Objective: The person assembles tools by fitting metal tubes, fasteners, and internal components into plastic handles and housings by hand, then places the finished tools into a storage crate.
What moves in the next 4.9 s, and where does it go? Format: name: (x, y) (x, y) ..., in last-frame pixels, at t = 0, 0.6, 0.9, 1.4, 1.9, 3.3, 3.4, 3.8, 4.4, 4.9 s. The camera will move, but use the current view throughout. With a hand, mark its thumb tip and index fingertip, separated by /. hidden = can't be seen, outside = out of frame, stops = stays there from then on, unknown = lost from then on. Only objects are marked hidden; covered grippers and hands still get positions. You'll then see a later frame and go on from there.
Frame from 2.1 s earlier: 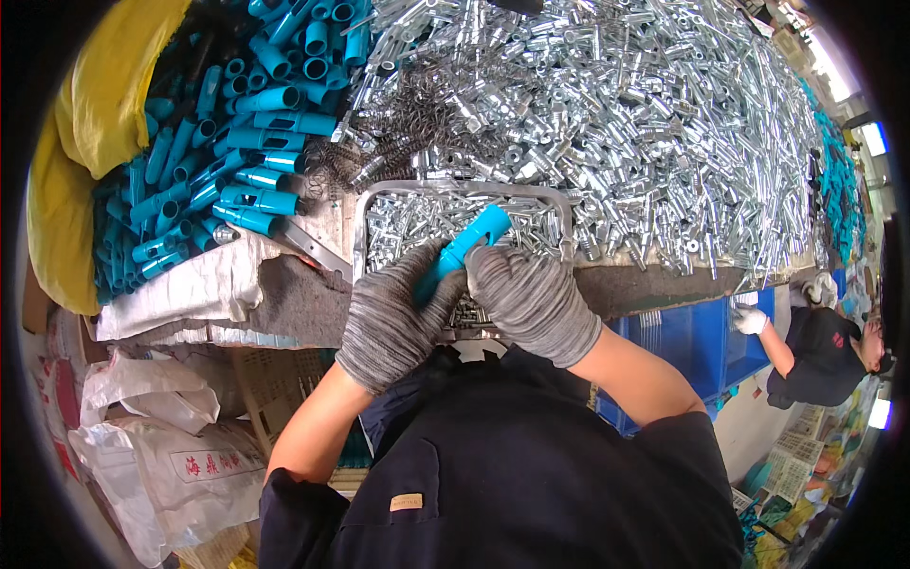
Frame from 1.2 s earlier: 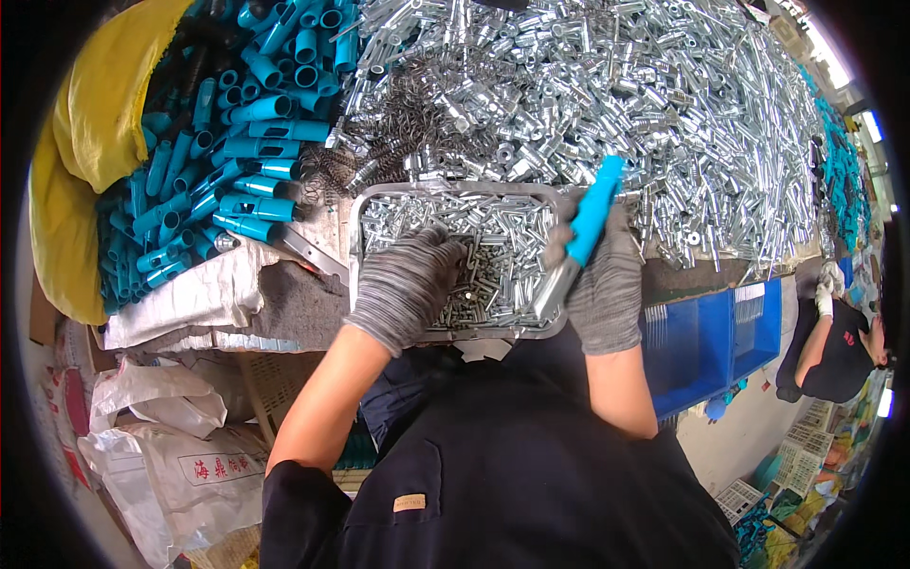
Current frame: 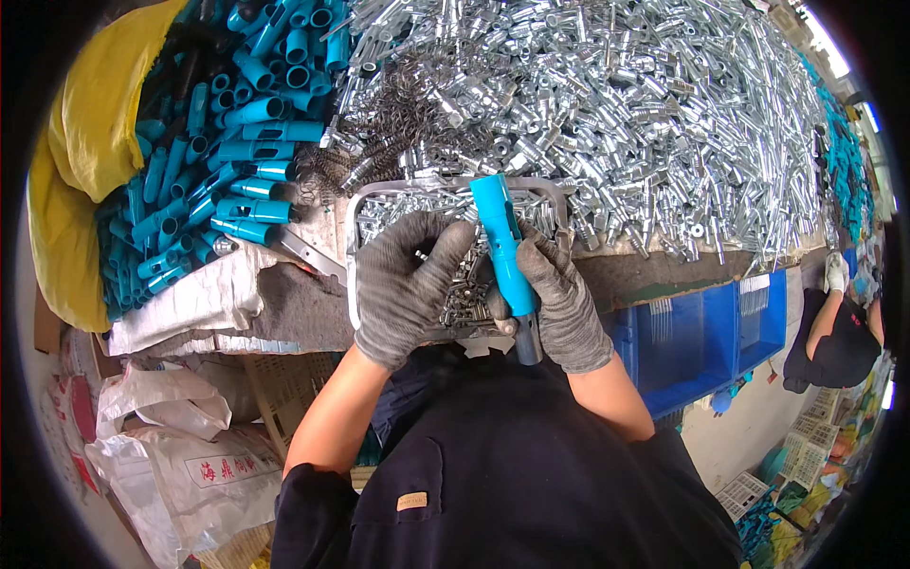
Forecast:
teal slotted housing with metal tube: (505, 253) (504, 252) (525, 234) (528, 254) (549, 265) (612, 235) (614, 235) (632, 244) (596, 281) (577, 258)
black plastic sleeve: hidden outside outside outside outside outside outside (518, 98) (624, 179) (573, 227)
left hand: (471, 239)/(465, 235) (509, 261)/(502, 242) (464, 266)/(461, 254) (450, 258)/(431, 250) (532, 260)/(528, 271) outside outside (467, 58)/(547, 94) (632, 214)/(601, 122) (449, 164)/(436, 157)
right hand: (524, 249)/(494, 231) (531, 247)/(488, 236) (522, 260)/(516, 220) (555, 236)/(517, 229) (590, 245)/(510, 235) (632, 233)/(597, 233) (634, 233)/(598, 236) (660, 247)/(600, 241) (611, 272)/(565, 258) (579, 246)/(557, 223)

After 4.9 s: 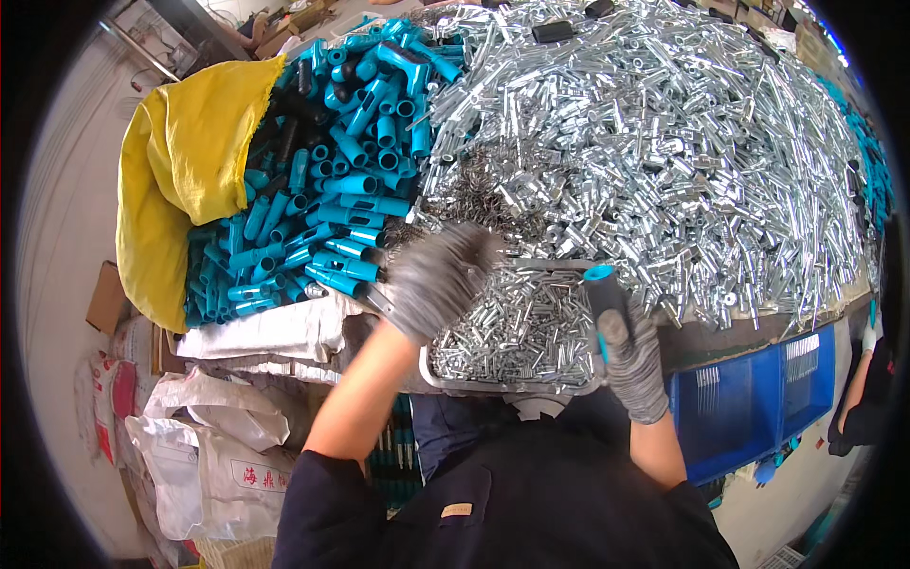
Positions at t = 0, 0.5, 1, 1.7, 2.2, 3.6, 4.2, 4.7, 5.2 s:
teal slotted housing with metal tube: (609, 327) (582, 337) (577, 339) (571, 343) (580, 339) (560, 404) (566, 396) (640, 353) (612, 321)
black plastic sleeve: (606, 300) (575, 308) (544, 331) (563, 317) (572, 316) (532, 371) (541, 369) (639, 308) (599, 285)
teal and black pistol-grip handle: hidden hidden hidden hidden (485, 169) (490, 281) (504, 273) (612, 200) (630, 151)
left hand: (502, 248)/(494, 241) (383, 233)/(377, 227) (526, 308)/(508, 302) (314, 150)/(299, 159) (481, 182)/(455, 109) (554, 142)/(598, 173) (570, 144)/(609, 173) (568, 155)/(583, 147) (700, 167)/(672, 134)
right hand: (607, 316)/(596, 297) (575, 326)/(575, 294) (533, 354)/(544, 317) (555, 336)/(562, 310) (563, 334)/(576, 306) (548, 397)/(528, 380) (571, 381)/(536, 359) (659, 327)/(592, 324) (568, 350)/(581, 320)

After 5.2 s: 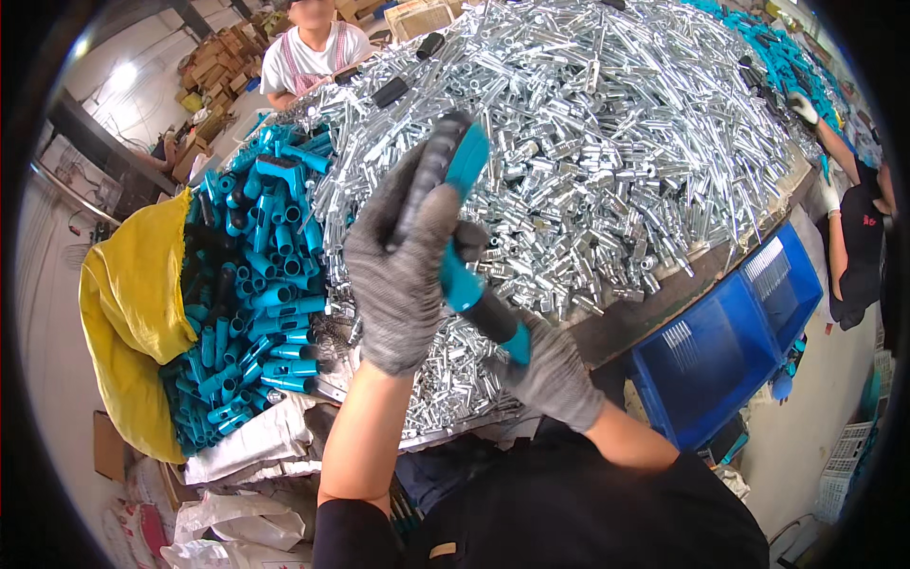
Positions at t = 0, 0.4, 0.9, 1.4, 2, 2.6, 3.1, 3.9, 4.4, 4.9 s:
teal slotted housing with metal tube: (516, 343) (641, 312) (630, 327) (613, 347) (604, 350) (594, 340) (575, 369) (610, 348) (621, 367) (565, 455)
black plastic sleeve: (491, 316) (679, 285) (674, 335) (660, 343) (660, 337) (642, 331) (610, 318) (644, 288) (677, 341) (603, 453)
teal and black pistol-grip handle: (448, 192) (723, 245) (714, 341) (702, 341) (709, 323) (680, 324) (644, 259) (672, 223) (742, 315) (694, 462)
threaded metal nozzle: hidden hidden (516, 309) (490, 354) (481, 378) (492, 359) (507, 439) (547, 442) hidden hidden
left hand: (473, 192)/(474, 158) (483, 213)/(459, 216) (519, 318)/(517, 290) (497, 367)/(494, 346) (487, 398)/(486, 367) (488, 361)/(480, 330) (534, 469)/(536, 476) (565, 470)/(551, 476) (547, 415)/(526, 404) (548, 459)/(556, 439)
right hand: (481, 386)/(487, 353) (610, 311)/(576, 315) (580, 326)/(566, 296) (558, 355)/(543, 322) (530, 382)/(532, 346) (544, 348)/(530, 332) (531, 417)/(527, 407) (566, 374)/(572, 361) (564, 393)/(588, 342) (638, 431)/(604, 428)

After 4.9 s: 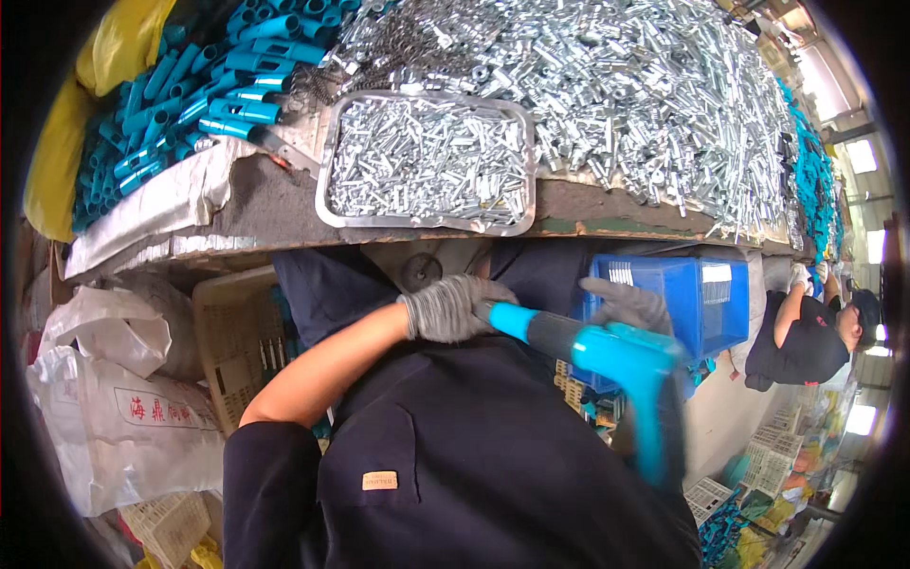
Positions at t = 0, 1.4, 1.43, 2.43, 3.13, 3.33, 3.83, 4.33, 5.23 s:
teal slotted housing with metal tube: (512, 321) hidden hidden hidden (243, 292) (203, 355) hidden hidden hidden
black plastic sleeve: (555, 334) hidden hidden hidden (224, 315) (192, 369) hidden hidden hidden
teal and black pistol-grip handle: (647, 377) hidden hidden hidden (179, 335) (162, 377) hidden hidden hidden
threaded metal nozzle: hidden hidden hidden hidden (266, 264) (218, 337) hidden hidden hidden
left hand: (493, 318)/(507, 300) (445, 288)/(448, 263) (447, 289)/(451, 263) (482, 289)/(483, 263) (177, 331)/(190, 311) (160, 343)/(167, 359) (253, 328)/(248, 335) (247, 251)/(232, 250) (256, 172)/(219, 151)
right hand: (625, 305)/(582, 294) (425, 286)/(432, 271) (422, 284)/(427, 266) (434, 309)/(428, 288) (441, 267)/(426, 244) (472, 279)/(459, 264) (495, 293)/(482, 279) (482, 314)/(479, 304) (541, 123)/(547, 98)

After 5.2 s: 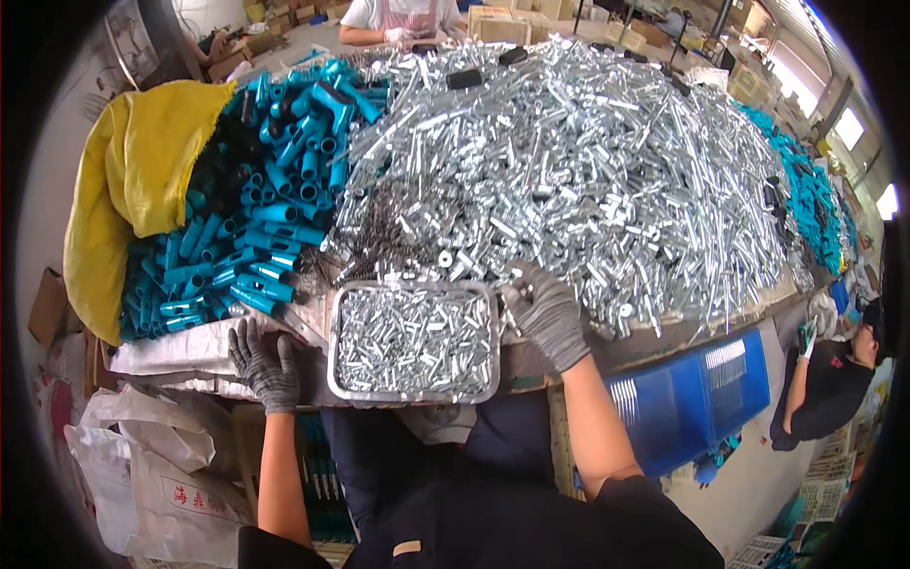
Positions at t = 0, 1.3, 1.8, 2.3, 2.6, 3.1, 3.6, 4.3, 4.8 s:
metal barrel tube: hidden hidden hidden hidden hidden hidden (522, 350) (403, 380) (396, 351)
metal plunger rod: hidden hidden hidden hidden hidden hidden (278, 329) (308, 322) (366, 313)
left hand: (283, 338)/(251, 319) (283, 337)/(260, 324) (307, 354)/(280, 319) (290, 348)/(290, 336) (303, 344)/(300, 336) (300, 347)/(298, 338) (274, 337)/(297, 343) (283, 314)/(328, 321) (409, 353)/(387, 299)
right hand: (507, 290)/(512, 263) (638, 180)/(643, 184) (444, 257)/(445, 248) (584, 304)/(593, 296) (689, 319)/(701, 311) (676, 303)/(682, 298) (553, 362)/(551, 348) (417, 394)/(407, 384) (420, 398)/(408, 350)

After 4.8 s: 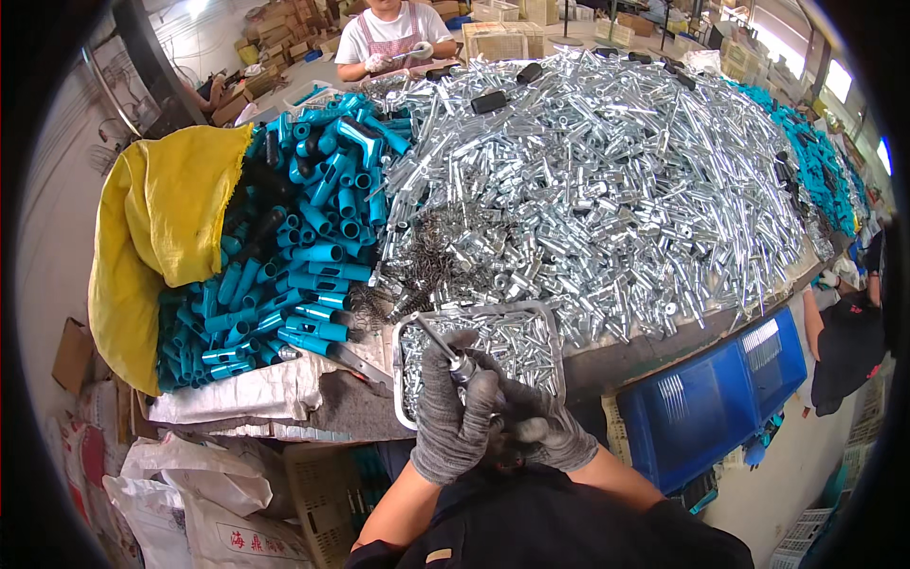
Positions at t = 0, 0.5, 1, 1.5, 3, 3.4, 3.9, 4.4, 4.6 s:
metal barrel tube: (472, 378) (452, 382) (438, 384) (484, 416) (385, 380) (507, 401) (467, 398) (479, 390) (475, 387)
metal plunger rod: (442, 346) (473, 366) (500, 383) (523, 397) (680, 391) (548, 379) (570, 333) (510, 360) (497, 367)
left hand: (489, 378)/(461, 329) (456, 391)/(467, 346) (439, 397)/(427, 391) (493, 429)/(479, 400) (408, 394)/(401, 375) (521, 414)/(512, 407) (456, 419)/(454, 413) (463, 410)/(465, 416) (459, 408)/(463, 413)
right hand: (500, 419)/(477, 375) (505, 364)/(501, 349) (527, 197)/(508, 180) (514, 413)/(506, 395) (684, 386)/(675, 386) (551, 388)/(547, 376) (596, 311)/(586, 313) (503, 362)/(498, 358) (498, 358)/(485, 361)

